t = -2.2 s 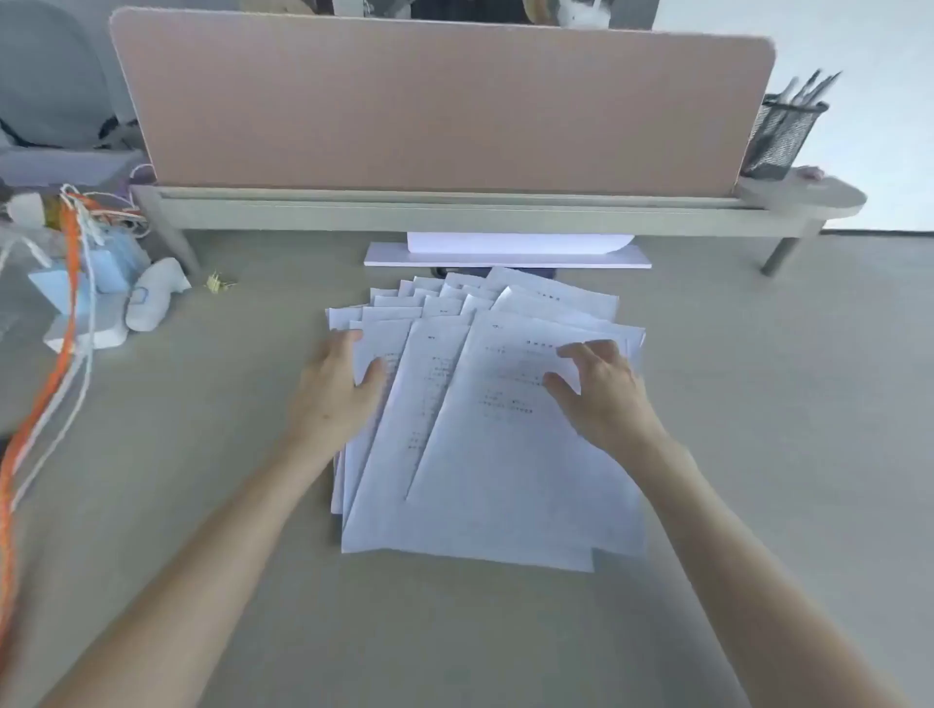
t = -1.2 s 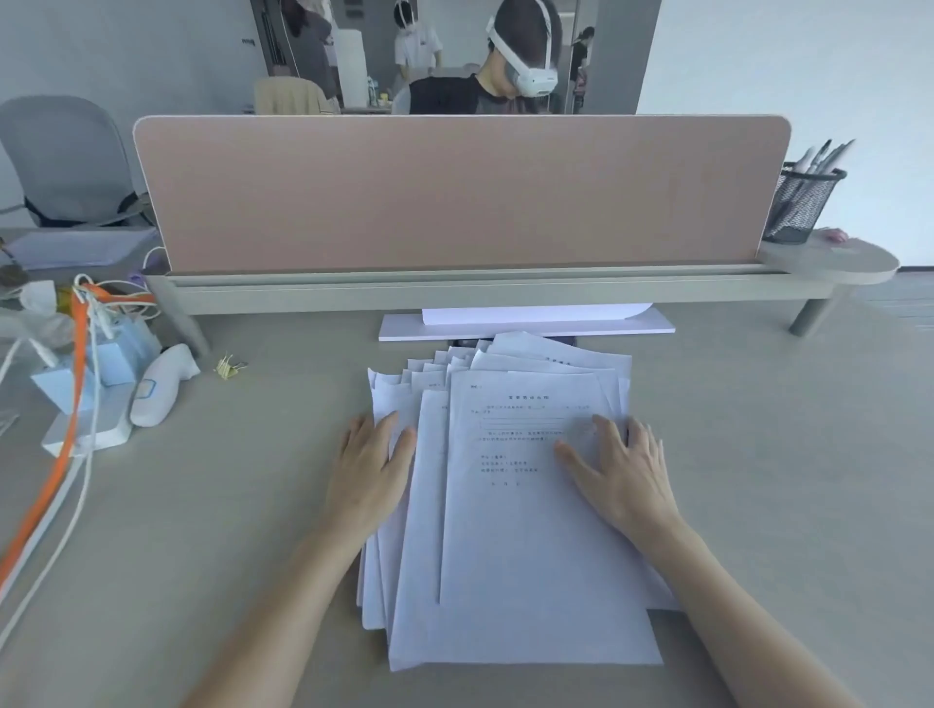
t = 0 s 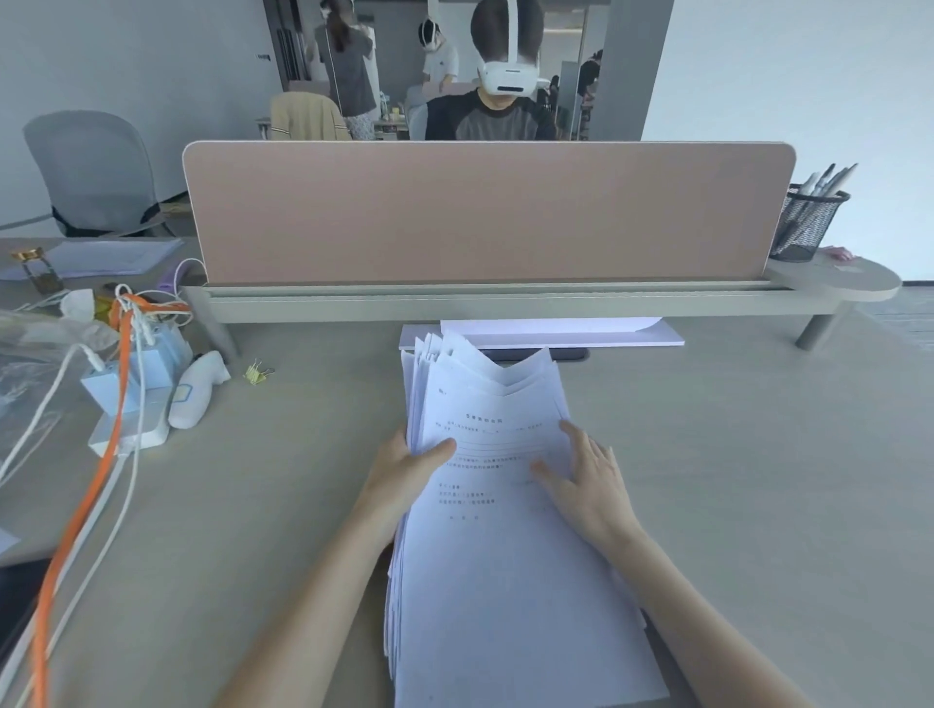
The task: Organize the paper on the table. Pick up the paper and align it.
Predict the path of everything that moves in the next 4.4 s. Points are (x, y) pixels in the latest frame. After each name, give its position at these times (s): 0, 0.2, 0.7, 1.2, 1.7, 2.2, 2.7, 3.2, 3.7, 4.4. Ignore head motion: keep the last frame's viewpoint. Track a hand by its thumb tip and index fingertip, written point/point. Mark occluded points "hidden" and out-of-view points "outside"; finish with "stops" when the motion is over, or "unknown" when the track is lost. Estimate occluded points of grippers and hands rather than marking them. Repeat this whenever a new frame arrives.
stack of white printed papers: (504, 514) (504, 514) (504, 456) (514, 342) (526, 419) (528, 441) (533, 441) (532, 441) (515, 445) (520, 407)
left hand: (453, 442)/(451, 431) (447, 454)/(443, 428) (436, 402)/(431, 374) (421, 338)/(418, 312) (454, 374)/(462, 348) (439, 359)/(459, 344) (458, 414)/(468, 391) (458, 430)/(479, 402) (470, 441)/(481, 417) (481, 445)/(473, 435)
right hand: (537, 458)/(560, 419) (545, 456)/(577, 410) (579, 406)/(571, 372) (622, 312)/(643, 303) (638, 307)/(648, 274) (645, 305)/(646, 242) (645, 378)/(629, 337) (667, 313)/(665, 209) (560, 315)/(562, 226) (602, 425)/(596, 407)

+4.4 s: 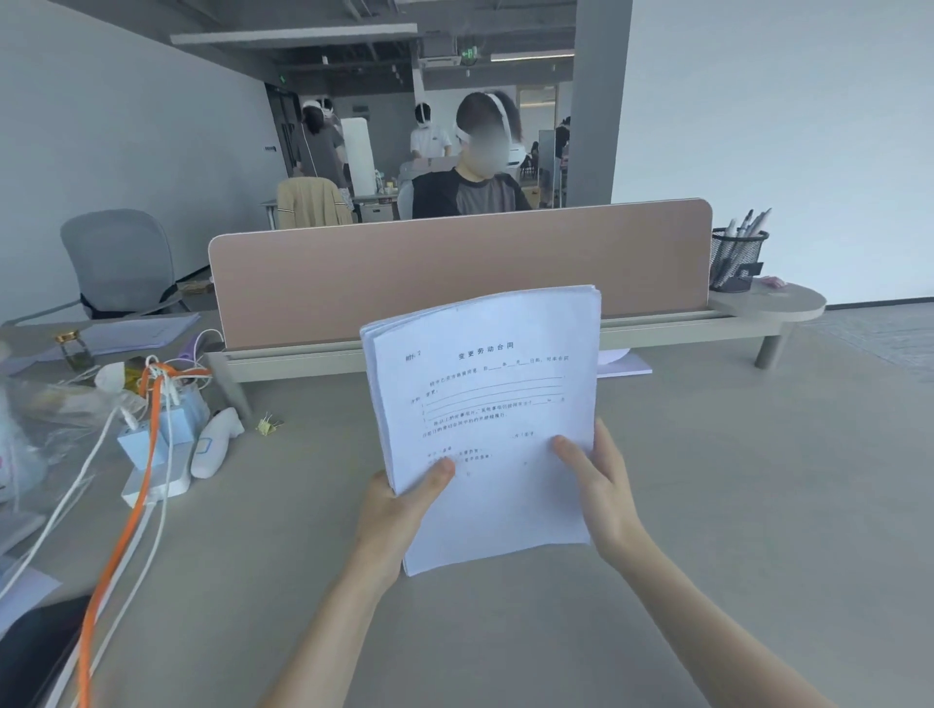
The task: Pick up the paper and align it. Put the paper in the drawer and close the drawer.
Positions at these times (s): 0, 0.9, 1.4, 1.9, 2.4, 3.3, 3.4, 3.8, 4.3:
stack of white printed papers: (489, 426) (525, 476) (723, 655) outside outside outside outside outside outside
left hand: (456, 459)/(449, 451) (487, 471)/(495, 473) (673, 648)/(680, 640) outside outside outside outside outside outside
right hand: (556, 435)/(551, 421) (599, 479)/(596, 469) outside/(867, 694) outside unknown

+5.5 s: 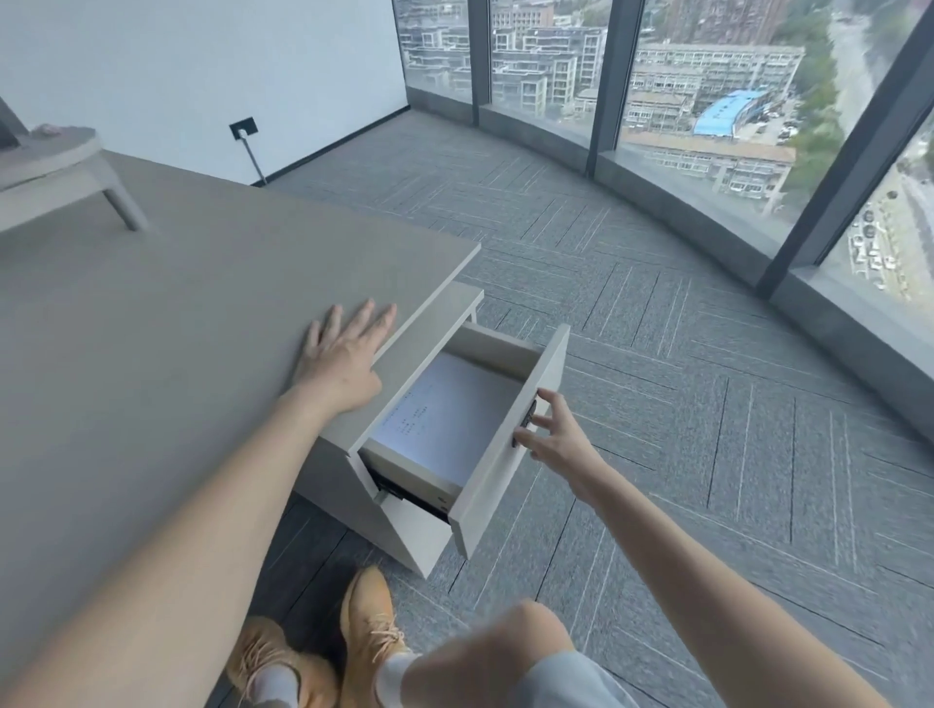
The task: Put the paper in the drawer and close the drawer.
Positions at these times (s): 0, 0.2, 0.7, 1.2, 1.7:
light grey cabinet drawer: (470, 426) (453, 418) (423, 401) (419, 400) (417, 390)
left hand: (359, 369)/(390, 302) (359, 370)/(390, 302) (360, 369)/(389, 299) (362, 369)/(388, 302) (377, 359)/(374, 329)
right hand: (514, 435)/(534, 395) (479, 422)/(502, 382) (418, 397)/(451, 356) (406, 395)/(443, 354) (425, 387)/(429, 375)

